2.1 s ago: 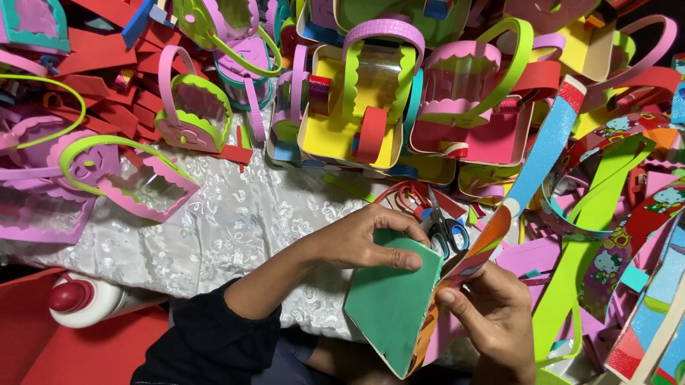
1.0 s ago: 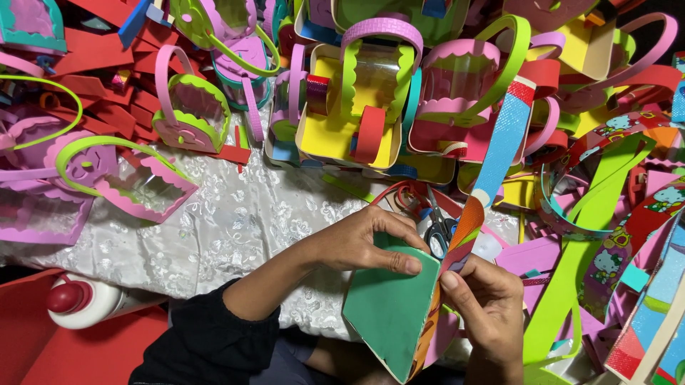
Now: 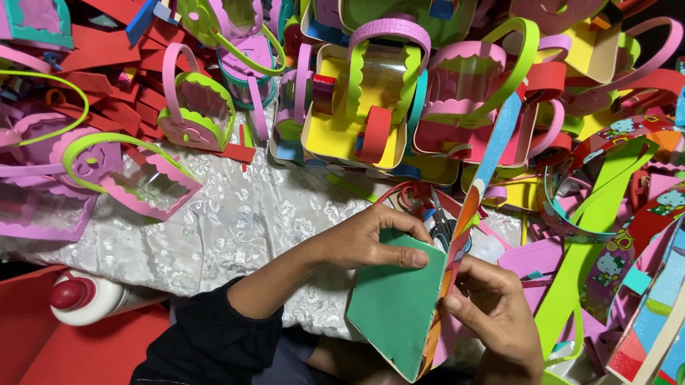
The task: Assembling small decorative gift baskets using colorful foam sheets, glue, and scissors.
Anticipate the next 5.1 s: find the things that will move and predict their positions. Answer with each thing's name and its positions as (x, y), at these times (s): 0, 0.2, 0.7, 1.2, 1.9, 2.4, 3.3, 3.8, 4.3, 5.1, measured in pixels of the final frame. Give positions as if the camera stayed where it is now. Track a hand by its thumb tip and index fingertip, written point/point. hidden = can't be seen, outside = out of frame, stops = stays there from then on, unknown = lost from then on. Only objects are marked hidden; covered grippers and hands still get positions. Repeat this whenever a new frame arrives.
foam basket with green base and pink handle: (397, 301) (394, 299) (395, 305) (410, 271) (368, 280) (369, 286) stops
blue, orange and red patterned foam strip: (469, 209) (468, 205) (474, 215) (531, 245) (316, 274) (277, 306) (314, 297) (309, 302) (313, 309) (315, 307)
small translucent glue bottle: (486, 247) (486, 247) (486, 247) (486, 250) (485, 252) (480, 245) (434, 235) (421, 246) (419, 245) (431, 242)
left hand: (426, 261)/(431, 259) (425, 259)/(430, 257) (424, 277)/(438, 265) (416, 227)/(429, 195) (393, 203)/(392, 227) (392, 213)/(394, 240) (403, 214)/(398, 239) stops
right hand: (444, 296)/(431, 282) (438, 299)/(433, 290) (454, 269)/(451, 281) (469, 302)/(466, 296) (465, 260)/(488, 234) (466, 248)/(484, 231) (444, 238)/(450, 201) (423, 251)/(439, 218) (421, 251)/(437, 218) (432, 244)/(448, 216)

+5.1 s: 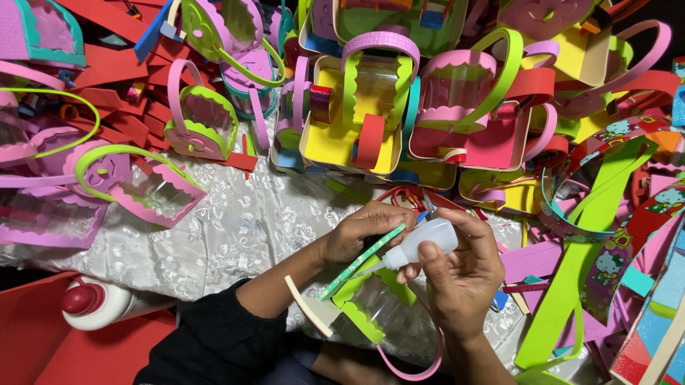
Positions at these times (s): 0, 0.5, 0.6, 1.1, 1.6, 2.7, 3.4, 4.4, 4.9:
blue, orange and red patterned foam strip: (312, 308) (313, 309) (313, 309) (308, 328) (315, 318) (317, 331) (310, 338) (297, 338) (301, 342)
small translucent glue bottle: (424, 243) (430, 241) (431, 241) (441, 237) (440, 237) (458, 235) (462, 234) (471, 229) (476, 229)
right hand: (425, 245)/(441, 217) (434, 242)/(450, 213) (433, 242)/(450, 213) (446, 237)/(460, 211) (444, 236)/(459, 211) (462, 235)/(477, 210) (468, 235)/(482, 209) (479, 228)/(497, 208) (484, 229)/(501, 208)

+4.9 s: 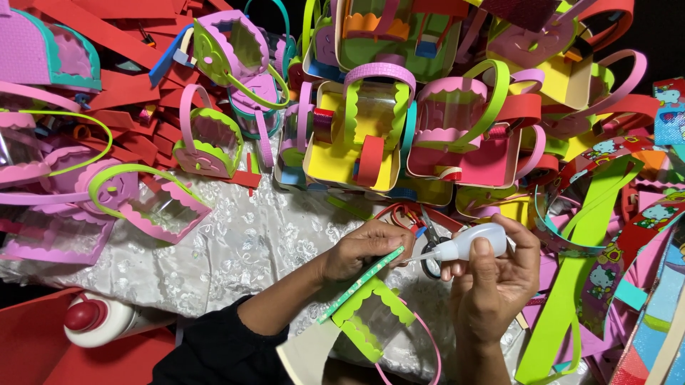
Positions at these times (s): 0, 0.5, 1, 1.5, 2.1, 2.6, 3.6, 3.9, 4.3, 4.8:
foam basket with green base and pink handle: (367, 305) (366, 305) (367, 306) (367, 305) (375, 296) (379, 290) (382, 295) stops
blue, orange and red patterned foam strip: (305, 355) (302, 353) (306, 356) (302, 353) (379, 350) (493, 308) (480, 278) (469, 270) (457, 262) (446, 258)
left hand: (399, 242)/(389, 267) (400, 243)/(390, 266) (400, 243)/(390, 266) (400, 242)/(392, 266) (407, 229)/(393, 251) (404, 226)/(396, 246) (402, 227)/(393, 248) (404, 228)/(397, 248) stops
right hand: (480, 243)/(496, 223) (482, 242)/(498, 224) (489, 239)/(506, 223) (494, 235)/(507, 221) (472, 252)/(489, 223) (419, 335)/(419, 330) (419, 314)/(423, 313) (415, 310)/(415, 304) (415, 305)/(414, 308) (416, 294)/(428, 322)

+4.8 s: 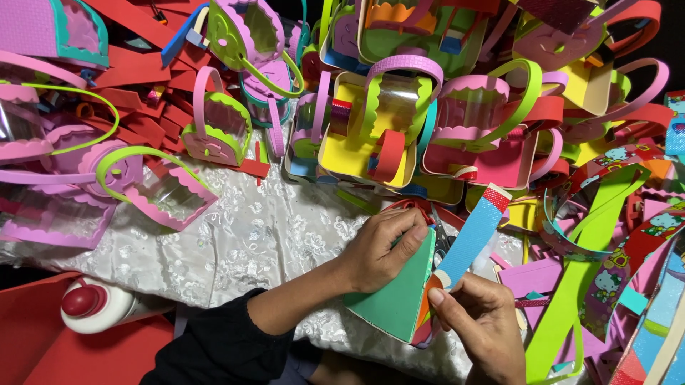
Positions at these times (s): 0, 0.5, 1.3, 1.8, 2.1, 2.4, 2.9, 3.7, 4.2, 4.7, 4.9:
blue, orange and red patterned foam strip: (460, 257) (450, 253) (442, 255) (442, 253) (442, 251) (442, 247) (440, 253) (438, 259) (443, 262) stops
right hand: (429, 291)/(440, 319) (430, 286)/(446, 310) (432, 275)/(442, 305) (434, 268)/(454, 305) (432, 266)/(454, 303) (435, 260)/(457, 298) (435, 248)/(459, 286) (437, 234)/(466, 273) (453, 228)/(469, 269) (435, 296)/(429, 290) (436, 292)/(433, 286)

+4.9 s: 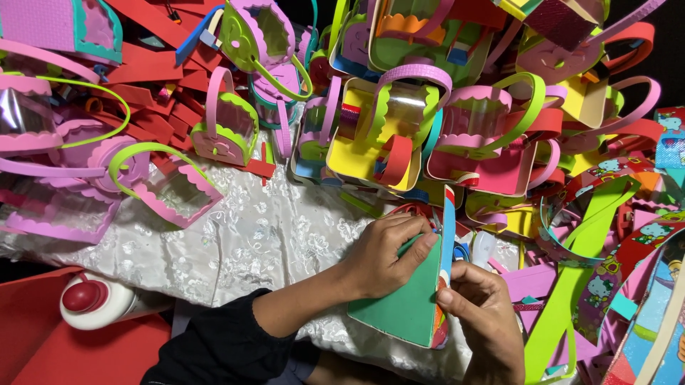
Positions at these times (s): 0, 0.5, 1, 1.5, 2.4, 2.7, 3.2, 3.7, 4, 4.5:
foam basket with green base and pink handle: (404, 298) (415, 307) (471, 285) (420, 281) (435, 293) (438, 293) (440, 292) (440, 292) (440, 292) (439, 305)
blue, orange and red patterned foam strip: (445, 262) (473, 286) (593, 350) (473, 356) (497, 369) (498, 368) (501, 367) (502, 367) (502, 367) (523, 329)
small translucent glue bottle: (482, 249) (482, 249) (482, 249) (482, 249) (510, 257) (538, 262) (511, 280) (507, 278) (508, 275) (513, 230)
left hand: (434, 237)/(419, 250) (440, 260)/(453, 235) (430, 270)/(441, 216) (409, 274)/(456, 227) (422, 308)/(435, 281) (424, 306)/(436, 281) (426, 307)/(435, 281) (427, 308)/(437, 282) (426, 311)/(433, 281) (428, 315)/(435, 300)
right hand: (437, 293)/(433, 288) (483, 285)/(472, 268) (557, 348)/(552, 338) (480, 340)/(462, 345) (501, 247)/(501, 244) (563, 252)/(536, 247) (522, 270)/(504, 263) (517, 268)/(501, 260) (518, 264)/(497, 257) (523, 209)/(495, 199)

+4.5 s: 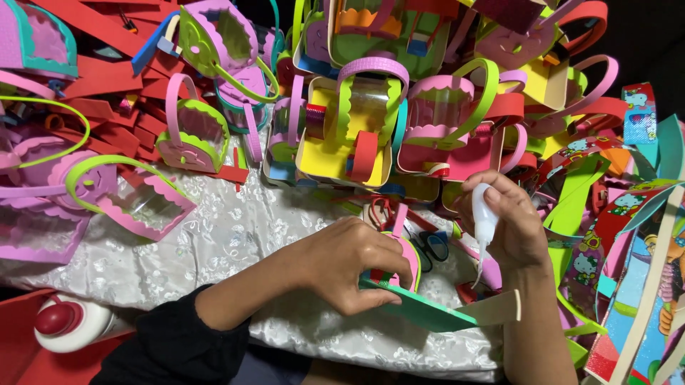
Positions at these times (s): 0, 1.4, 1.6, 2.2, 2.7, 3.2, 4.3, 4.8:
foam basket with green base and pink handle: (411, 294) (399, 270) stops
blue, orange and red patterned foam strip: (492, 310) (477, 281) (478, 281) stops
small translucent glue bottle: (484, 215) (478, 225) (477, 224) (469, 228) (470, 228) (471, 227) (477, 223) (485, 223)
left hand: (401, 305)/(407, 289) (382, 293)/(405, 291) stops
right hand: (491, 194)/(464, 186) (476, 208)/(462, 203) (475, 208)/(463, 203) (467, 210)/(455, 203) (466, 211)/(453, 209) (466, 209)/(454, 208) (472, 205)/(460, 205) (479, 205)/(466, 204)

